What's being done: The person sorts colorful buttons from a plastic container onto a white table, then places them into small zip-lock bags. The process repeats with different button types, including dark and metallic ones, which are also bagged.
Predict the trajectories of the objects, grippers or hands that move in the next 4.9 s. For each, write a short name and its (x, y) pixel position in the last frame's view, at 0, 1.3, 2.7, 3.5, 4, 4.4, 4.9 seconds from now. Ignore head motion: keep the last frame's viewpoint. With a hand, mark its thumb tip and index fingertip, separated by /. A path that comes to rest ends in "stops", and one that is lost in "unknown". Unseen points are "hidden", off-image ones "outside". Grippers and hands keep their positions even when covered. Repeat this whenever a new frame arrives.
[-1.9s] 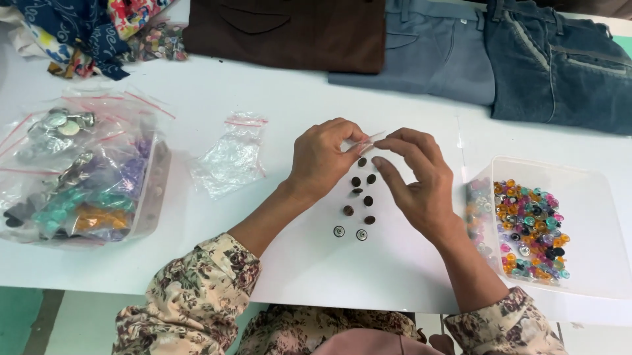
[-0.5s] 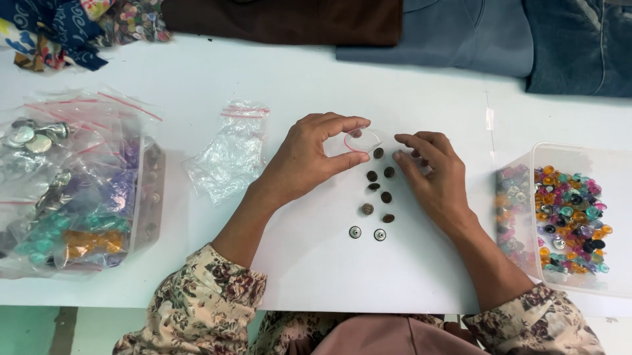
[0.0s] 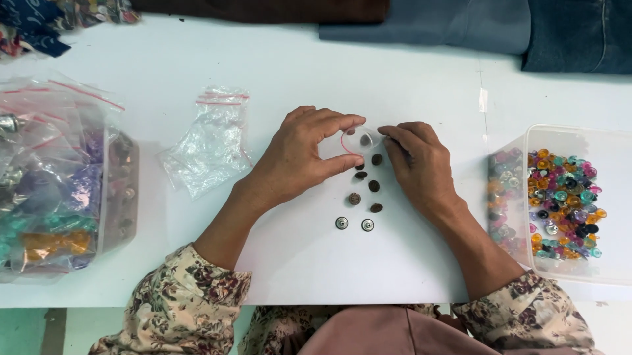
dark round metal button: (360, 175) (360, 175) (360, 175) (360, 175) (360, 175) (360, 175) (385, 144)
dark round metal button: (373, 185) (373, 185) (373, 185) (373, 185) (373, 185) (375, 173) (382, 167)
right hand: (391, 143)/(384, 131) (389, 146)/(376, 133) (370, 162)/(368, 157) (389, 140)/(385, 131) (393, 140)/(385, 132) (364, 180)/(363, 163) (389, 152)/(387, 141)

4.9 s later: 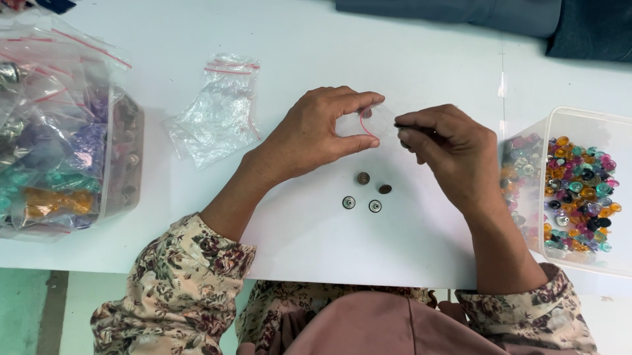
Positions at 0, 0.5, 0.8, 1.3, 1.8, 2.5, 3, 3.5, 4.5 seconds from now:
small clear zip-lock bag: (365, 121) (368, 130) (368, 130) (358, 112) (364, 118) (371, 137) (358, 117) (360, 117) (374, 144)
dark round metal button: (395, 150) (404, 142) (399, 127) hidden hidden hidden hidden hidden hidden
dark round metal button: (362, 178) (362, 178) (362, 178) (362, 178) (374, 170) hidden hidden hidden hidden
left hand: (375, 145)/(380, 99) (380, 151)/(386, 107) (380, 153)/(386, 107) (366, 136)/(370, 89) (370, 143)/(375, 97) (381, 158)/(391, 123) (367, 140)/(377, 100) (366, 140)/(373, 107) (383, 166)/(392, 130)
right hand: (403, 134)/(402, 122) (405, 131)/(404, 115) (407, 130)/(401, 116) (385, 187)/(380, 151) (380, 177)/(370, 161) (399, 150)/(396, 127) (394, 165)/(395, 155) (353, 206)/(343, 199) (403, 157)/(399, 140)

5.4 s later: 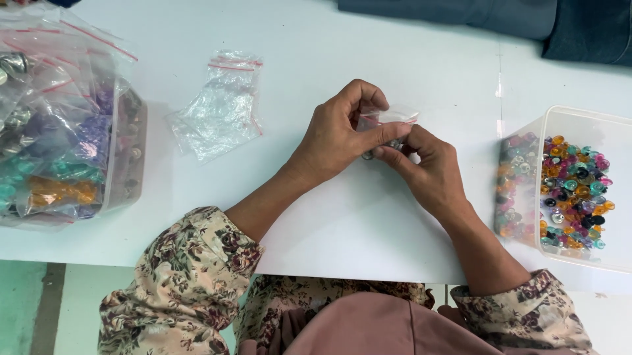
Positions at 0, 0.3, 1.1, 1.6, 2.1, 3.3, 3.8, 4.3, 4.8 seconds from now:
small clear zip-lock bag: (387, 128) (400, 129) (408, 121) (413, 131) (413, 128) (407, 128) (407, 138) (408, 136) (388, 127)
left hand: (403, 130)/(383, 113) (382, 152)/(386, 100) (398, 135)/(391, 134) (407, 146)/(393, 152) (406, 141)/(395, 147) (404, 133)/(393, 133) (402, 130)/(400, 128) (398, 127)/(399, 128) (379, 103)/(377, 99)
right hand: (378, 150)/(381, 144) (393, 138)/(398, 132) (419, 117)/(411, 125) (404, 127)/(405, 128) (420, 119)/(422, 123) (426, 121)/(421, 118) (424, 123)/(422, 124) (385, 143)/(394, 137) (376, 142)/(380, 144)

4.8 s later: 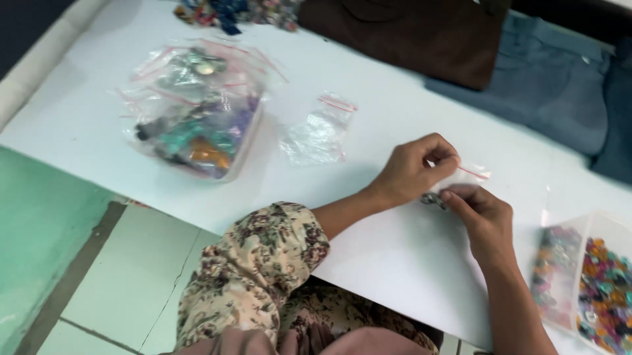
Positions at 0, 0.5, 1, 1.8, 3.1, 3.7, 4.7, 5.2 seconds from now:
small clear zip-lock bag: (456, 183) (375, 141) (173, 72) (186, 76) hidden hidden hidden hidden
left hand: (456, 162)/(454, 159) (346, 124)/(337, 127) (130, 83)/(132, 96) (130, 79)/(114, 63) (544, 276)/(552, 271) (549, 269)/(551, 278) (543, 266)/(557, 275) (521, 289)/(534, 306)
right hand: (440, 194)/(443, 197) (400, 142)/(396, 133) (199, 57)/(196, 43) (249, 68)/(255, 59) (609, 310)/(594, 285) outside/(617, 275) outside/(619, 281) (621, 354)/(577, 327)

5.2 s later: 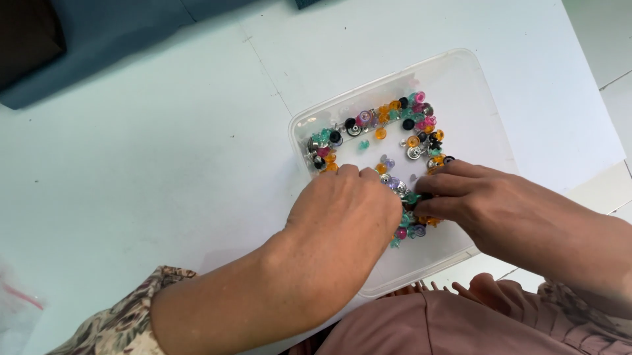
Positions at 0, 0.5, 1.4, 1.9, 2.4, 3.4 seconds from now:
bronze metal button: hidden hidden hidden (403, 186) (200, 255) (135, 255)
silver metal button: (414, 153) (414, 153) (412, 150) (410, 148) (243, 287) hidden
left hand: (340, 227)/(359, 239) (363, 191)/(384, 205) (358, 170)/(373, 174) (382, 177)/(372, 199) (185, 256)/(195, 264) (309, 232)/(328, 216)
right hand: (463, 204)/(414, 209) (477, 182)/(443, 183) (418, 141)/(435, 160) (424, 152)/(410, 145) (245, 293)/(224, 288) (358, 248)/(349, 232)

